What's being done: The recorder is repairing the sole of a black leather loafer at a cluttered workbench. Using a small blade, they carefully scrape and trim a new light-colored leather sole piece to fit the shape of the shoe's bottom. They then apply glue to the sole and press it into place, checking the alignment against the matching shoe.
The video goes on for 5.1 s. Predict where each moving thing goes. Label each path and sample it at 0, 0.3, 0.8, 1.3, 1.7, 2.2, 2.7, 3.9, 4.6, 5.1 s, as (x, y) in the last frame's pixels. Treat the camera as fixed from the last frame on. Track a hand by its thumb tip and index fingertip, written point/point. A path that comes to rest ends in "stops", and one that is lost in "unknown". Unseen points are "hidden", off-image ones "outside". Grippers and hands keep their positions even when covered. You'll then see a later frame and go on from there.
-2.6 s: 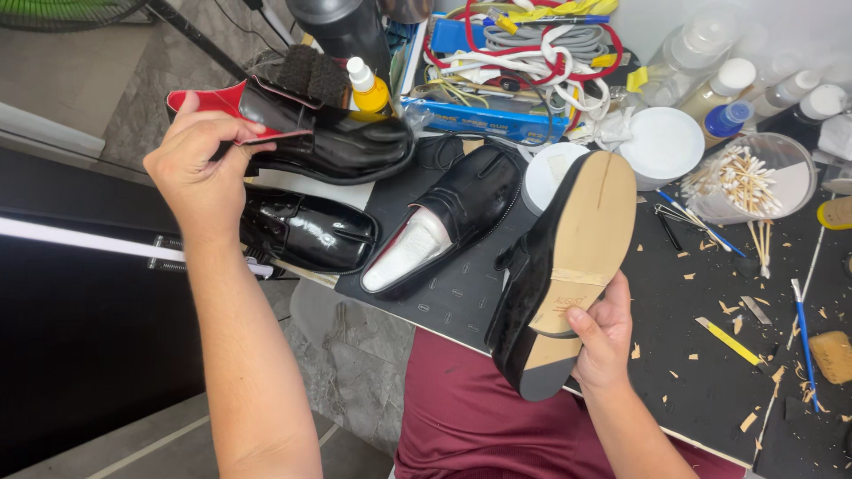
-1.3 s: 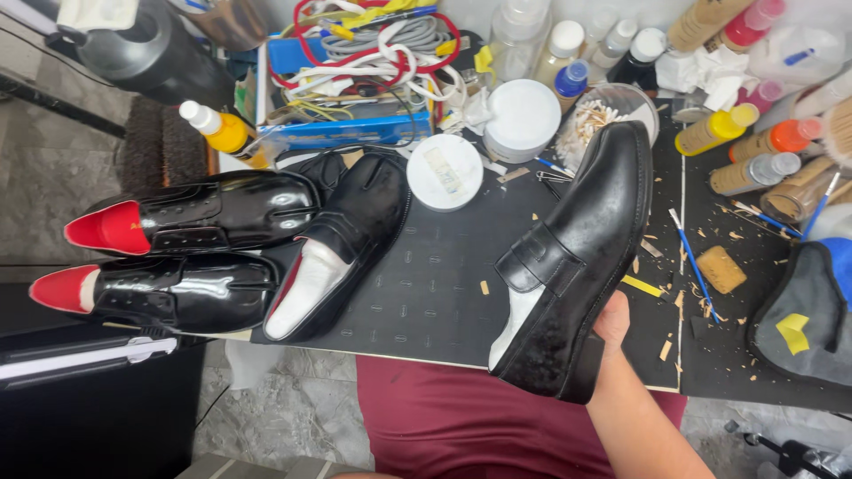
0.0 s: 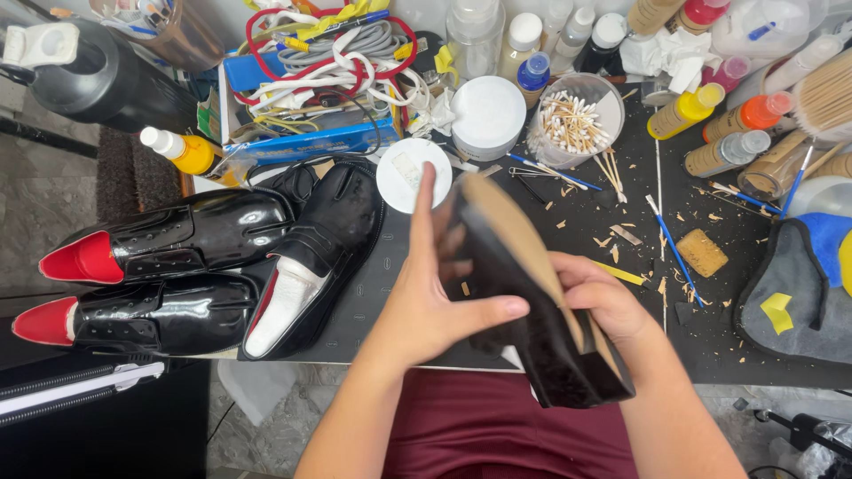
black leather loafer with tan sole: (530, 293) (498, 291) (484, 283) (474, 255) (482, 251) (491, 252) (491, 247) (492, 257) stops
small yellow craft knife: (619, 274) (620, 274) (622, 274) (624, 275) (526, 298) (518, 288) (504, 298) stops
left hand: (519, 311)/(430, 176) (477, 298)/(399, 207) (455, 315)/(379, 237) (469, 309)/(374, 243) (477, 323)/(386, 247) (433, 314)/(397, 235) (432, 318)/(394, 249) stops
right hand: (570, 297)/(519, 265) (564, 243)/(554, 209) (611, 269)/(613, 242) (631, 280)/(639, 273) (534, 316)/(529, 291) (525, 302)/(521, 283) (511, 310)/(510, 301) (509, 316)/(505, 311) (512, 310)/(509, 307) (507, 309)/(504, 306)

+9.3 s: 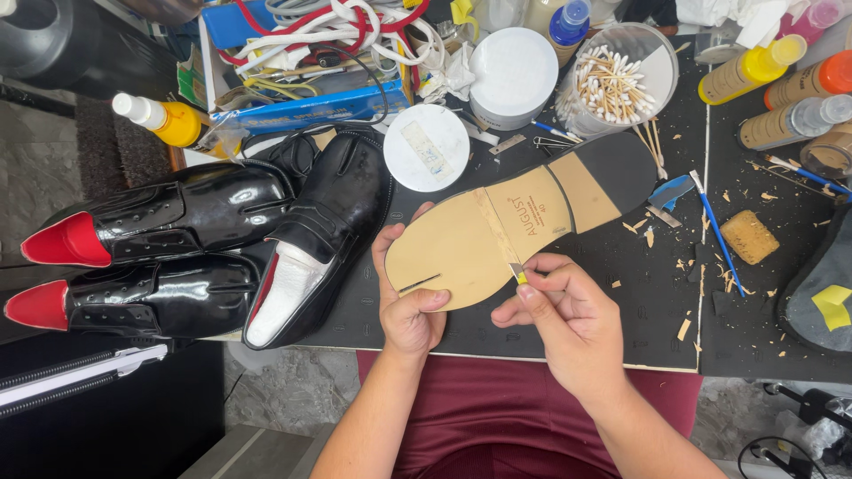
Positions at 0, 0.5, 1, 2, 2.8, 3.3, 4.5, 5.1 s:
black leather loafer with tan sole: (516, 221) (514, 220) (513, 217) (555, 235) (537, 246) (553, 256) (563, 284) (548, 272)
small yellow craft knife: (520, 277) (519, 273) (519, 274) (692, 261) (677, 236) hidden hidden (672, 242)
left hand: (444, 300)/(402, 224) (445, 299)/(405, 225) (441, 296)/(400, 220) (430, 289)/(451, 263) (510, 305)/(501, 293) (528, 328)/(516, 313) (499, 271)/(485, 243) (496, 262)/(487, 243)
right hand: (526, 289)/(523, 283) (524, 287)/(523, 289) (525, 287)/(523, 286) (699, 257)/(692, 265) (632, 256)/(641, 222) (676, 254)/(649, 199) (702, 261)/(644, 227) (650, 245)/(649, 240)

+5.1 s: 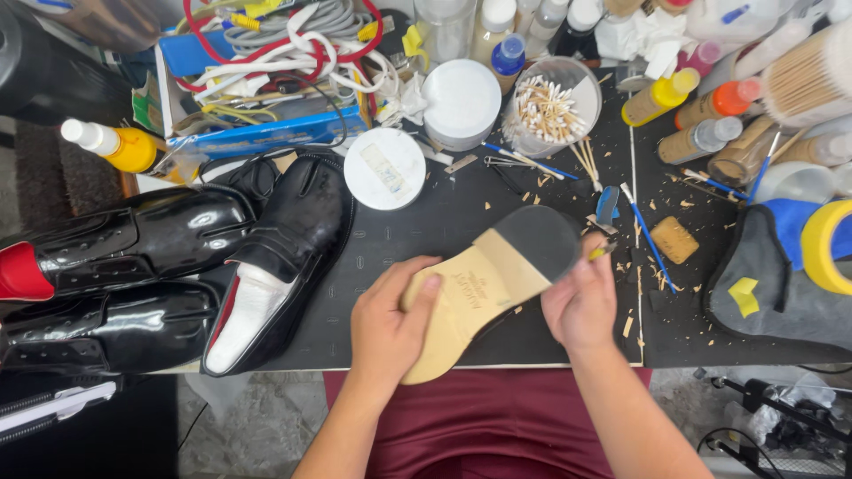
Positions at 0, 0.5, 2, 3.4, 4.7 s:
black leather loafer with tan sole: (486, 286) (519, 323) (357, 308) (296, 279) (296, 279)
black leather loafer with tan sole: (280, 259) (280, 259) (201, 304) (522, 271) (499, 246)
small yellow craft knife: (598, 253) (664, 291) hidden (635, 283) (535, 247)
left hand: (443, 281)/(435, 263) (417, 280)/(491, 341) (235, 371)/(225, 317) (460, 370)/(402, 261) (481, 277)/(475, 217)
right hand: (580, 256)/(579, 252) (611, 329)/(640, 289) (460, 364)/(486, 339) (601, 263)/(610, 268) (532, 257)/(534, 248)

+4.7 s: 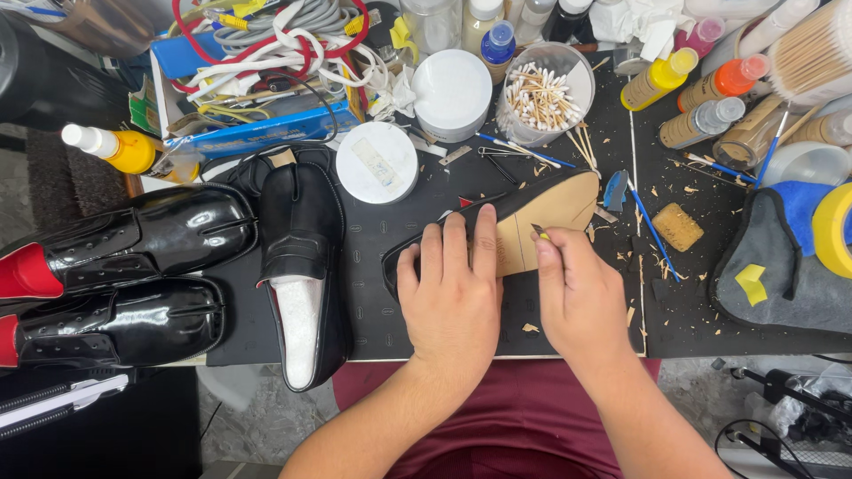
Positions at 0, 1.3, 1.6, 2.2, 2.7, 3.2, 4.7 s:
black leather loafer with tan sole: (503, 234) (499, 231) (499, 231) (500, 233) (500, 235) (492, 242) (461, 242)
small yellow craft knife: (543, 236) (517, 224) (517, 225) (518, 232) (538, 268) (529, 223) (540, 235)
left hand: (487, 266)/(480, 206) (480, 258)/(477, 202) (482, 258)/(476, 203) (481, 259)/(475, 204) (483, 280)/(477, 203) (467, 278)/(478, 196) (445, 273)/(445, 211)
right hand: (540, 246)/(543, 237) (515, 234)/(522, 238) (515, 238)/(523, 244) (518, 244)/(525, 250) (532, 269)/(534, 273) (531, 231)/(531, 217) (544, 246)/(543, 229)

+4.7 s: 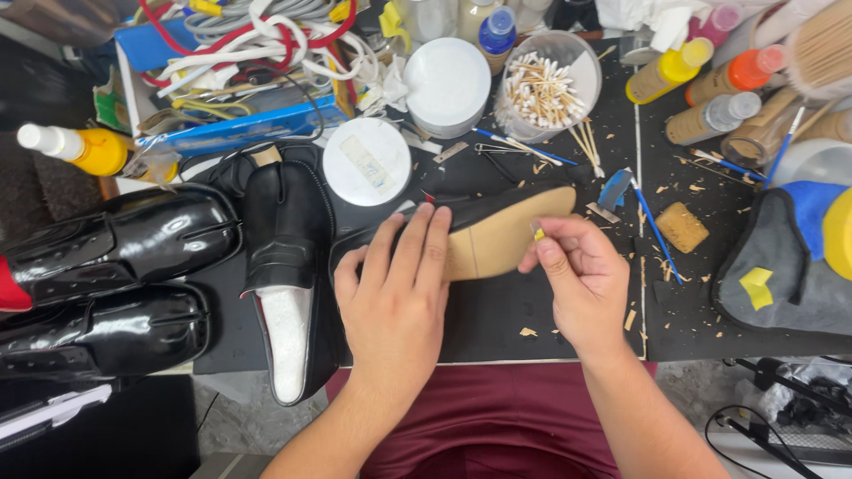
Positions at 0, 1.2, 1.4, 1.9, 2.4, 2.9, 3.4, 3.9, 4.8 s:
small yellow craft knife: (539, 234) (455, 296) (445, 300) (444, 307) (451, 332) (456, 327) (490, 304) (487, 304) (472, 316)
metal nail clipper: (497, 161) hidden hidden (527, 195) (518, 298) (513, 294) (511, 299) (510, 296) (518, 303)
left hand: (440, 275)/(440, 212) (456, 313)/(464, 294) (445, 314)/(455, 291) (444, 310)/(454, 293) (484, 323)/(482, 302) (482, 319)/(481, 302) (488, 318)/(483, 305) (482, 311)/(478, 299) (486, 308)/(483, 304)
right hand: (543, 246)/(542, 228) (496, 164)/(511, 145) (507, 153)/(505, 142) (523, 227)/(535, 188) (534, 313)/(513, 281) (527, 313)/(507, 278) (522, 310)/(501, 281) (516, 305)/(497, 277) (526, 296)/(501, 303)

